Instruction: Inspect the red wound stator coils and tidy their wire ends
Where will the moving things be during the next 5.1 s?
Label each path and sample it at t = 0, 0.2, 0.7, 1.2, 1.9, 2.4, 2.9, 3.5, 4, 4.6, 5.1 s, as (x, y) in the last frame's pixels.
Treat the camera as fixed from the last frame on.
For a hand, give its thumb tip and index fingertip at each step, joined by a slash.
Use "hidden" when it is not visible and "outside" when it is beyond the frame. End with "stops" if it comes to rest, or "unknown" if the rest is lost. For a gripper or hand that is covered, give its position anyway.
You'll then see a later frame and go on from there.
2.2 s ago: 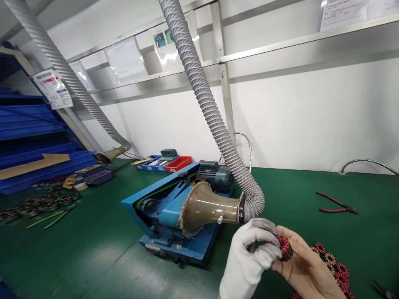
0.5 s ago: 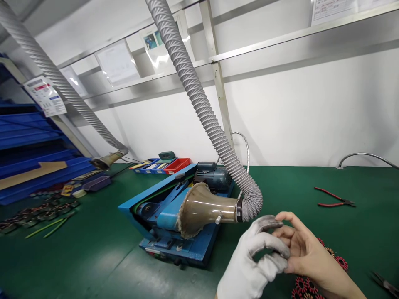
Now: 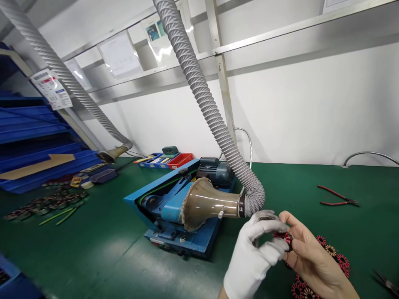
red wound stator coil: (286, 242) (284, 240) (280, 237) (277, 238) (291, 241) (313, 268) (315, 282) (317, 298) outside (306, 289) (309, 286)
left hand: (282, 243)/(287, 232) (286, 238)/(280, 245) (250, 224)/(241, 219) (294, 260)/(289, 227) (306, 254)/(291, 232) outside/(327, 266) (293, 243)/(298, 241) (308, 297)/(304, 271) (319, 298)/(311, 288) (291, 289)/(313, 287) (316, 298)/(314, 283)
right hand: (289, 239)/(281, 221) (284, 242)/(280, 228) (288, 233)/(280, 225) (289, 231)/(280, 234) (355, 223)/(357, 248) (309, 263)/(300, 251) (308, 266)/(317, 284) (318, 278)/(302, 285) (323, 283)/(302, 292) (364, 247)/(365, 279) (318, 257)/(303, 255)

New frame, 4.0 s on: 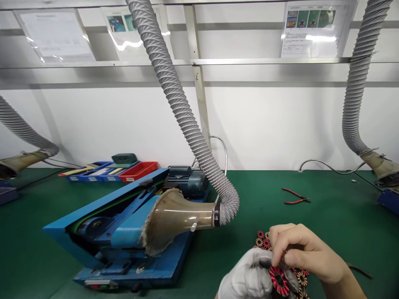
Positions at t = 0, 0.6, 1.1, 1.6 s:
red wound stator coil: (279, 281) (272, 272) stops
left hand: (280, 276)/(276, 273) (260, 273)/(277, 270) (279, 278)/(278, 269) (272, 273)/(277, 260)
right hand: (282, 259)/(269, 274) (305, 225)/(306, 248) (279, 243)/(269, 246) (284, 252)/(274, 243)

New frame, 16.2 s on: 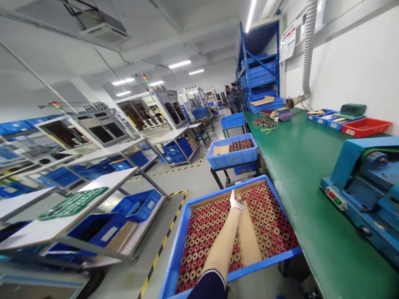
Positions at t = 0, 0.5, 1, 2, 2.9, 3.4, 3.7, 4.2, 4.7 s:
left hand: (237, 192)/(237, 193) (238, 185)/(237, 186) (381, 256)/(366, 247) unknown

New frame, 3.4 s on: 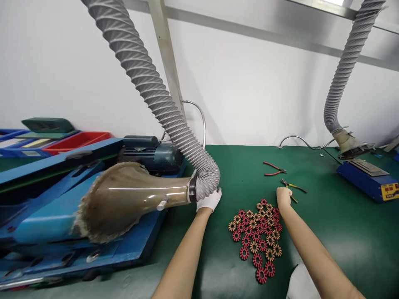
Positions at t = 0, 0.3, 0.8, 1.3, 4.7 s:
right hand: (275, 191)/(277, 187) (274, 189)/(276, 186) (288, 192)/(285, 187) (288, 184)/(285, 181) (278, 196)/(279, 193)

